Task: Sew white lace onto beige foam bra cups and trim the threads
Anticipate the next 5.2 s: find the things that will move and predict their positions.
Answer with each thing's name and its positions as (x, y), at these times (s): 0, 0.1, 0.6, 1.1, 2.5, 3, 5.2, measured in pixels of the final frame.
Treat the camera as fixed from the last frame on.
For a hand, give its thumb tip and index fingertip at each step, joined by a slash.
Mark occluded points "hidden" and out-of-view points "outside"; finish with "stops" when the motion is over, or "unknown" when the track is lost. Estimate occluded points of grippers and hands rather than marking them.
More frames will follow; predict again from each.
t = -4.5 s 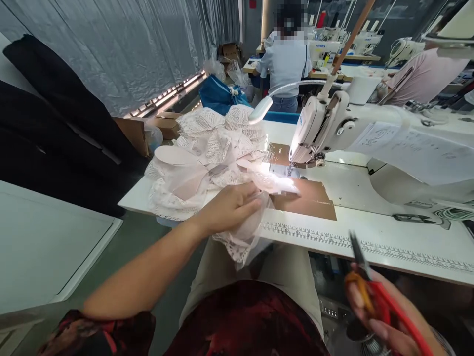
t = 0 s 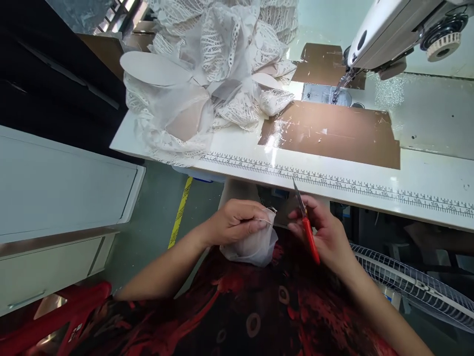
red and yellow handled scissors: (307, 223) (313, 242) (296, 241) (294, 239) (319, 238) (318, 238) (297, 232)
beige foam bra cup piece with white lace: (250, 243) (245, 237) (244, 240) (247, 240) (309, 256) (418, 138) (421, 151)
left hand: (266, 226)/(273, 230) (260, 220)/(268, 224) (260, 222)/(270, 224) (264, 223)/(274, 225) (321, 284)/(323, 284) (432, 190)/(448, 177) unknown
right hand: (291, 227)/(293, 201) (295, 244)/(291, 212) (282, 252)/(273, 224) (281, 247)/(275, 226) (309, 245)/(299, 235) (306, 252)/(303, 235) (283, 241)/(281, 228)

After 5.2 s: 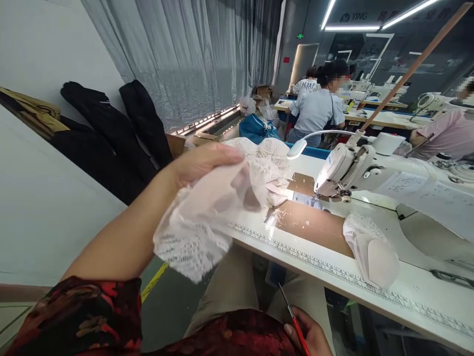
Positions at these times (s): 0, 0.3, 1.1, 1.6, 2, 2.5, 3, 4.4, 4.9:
red and yellow handled scissors: (295, 321) (302, 333) (304, 316) (295, 309) (297, 308) (321, 336) (309, 330) (305, 322) (314, 331)
beige foam bra cup piece with white lace: (207, 216) (283, 231) (278, 263) (277, 261) (278, 261) (296, 244) (260, 297) (265, 300) (367, 298)
left hand: (249, 158)/(248, 172) (305, 192)/(314, 201) (275, 276)/(276, 285) (275, 277)/(271, 288) (272, 277)/(269, 291) (285, 273)/(291, 277) (275, 282)/(282, 290) (277, 287)/(286, 294) unknown
right hand: (280, 329)/(278, 315) (286, 330)/(283, 312) (289, 322)/(282, 293) (282, 315)/(278, 288) (286, 309)/(283, 294) (305, 339)/(300, 314) (297, 330)/(292, 306) (290, 322)/(291, 314) (298, 326)/(301, 334)

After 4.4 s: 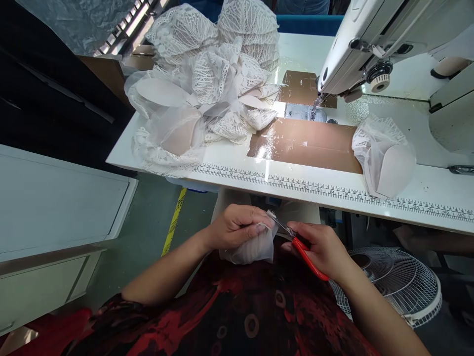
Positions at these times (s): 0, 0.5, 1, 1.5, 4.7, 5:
red and yellow handled scissors: (298, 244) (306, 243) (313, 248) (311, 236) hidden hidden
beige foam bra cup piece with white lace: (252, 243) (386, 232) hidden (412, 150) (395, 156) (395, 156)
beige foam bra cup piece with white lace: hidden hidden hidden hidden (159, 134) (134, 106)
right hand: (283, 248)/(284, 239) (291, 243)/(293, 245) (296, 242)/(300, 242) (300, 240)/(297, 234) unknown

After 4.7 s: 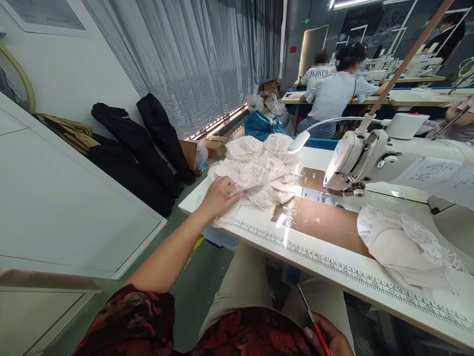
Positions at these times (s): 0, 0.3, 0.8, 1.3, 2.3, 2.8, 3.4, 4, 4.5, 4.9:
red and yellow handled scissors: hidden hidden (318, 331) (348, 350) (311, 311) (312, 312) (332, 337) (327, 327) (319, 334) (325, 341)
beige foam bra cup piece with white lace: (224, 198) (224, 187) (261, 221) (300, 253) (292, 258) (292, 258) (310, 241) (274, 294) (266, 296) (265, 294)
left hand: (242, 193)/(230, 199) (243, 161)/(236, 169) (286, 172)/(280, 191) (308, 260)/(303, 276) (285, 272)/(283, 283) (285, 272)/(282, 286) (285, 267)/(293, 268) (289, 287)/(297, 297) (285, 284)/(290, 293) (281, 282)/(288, 291)

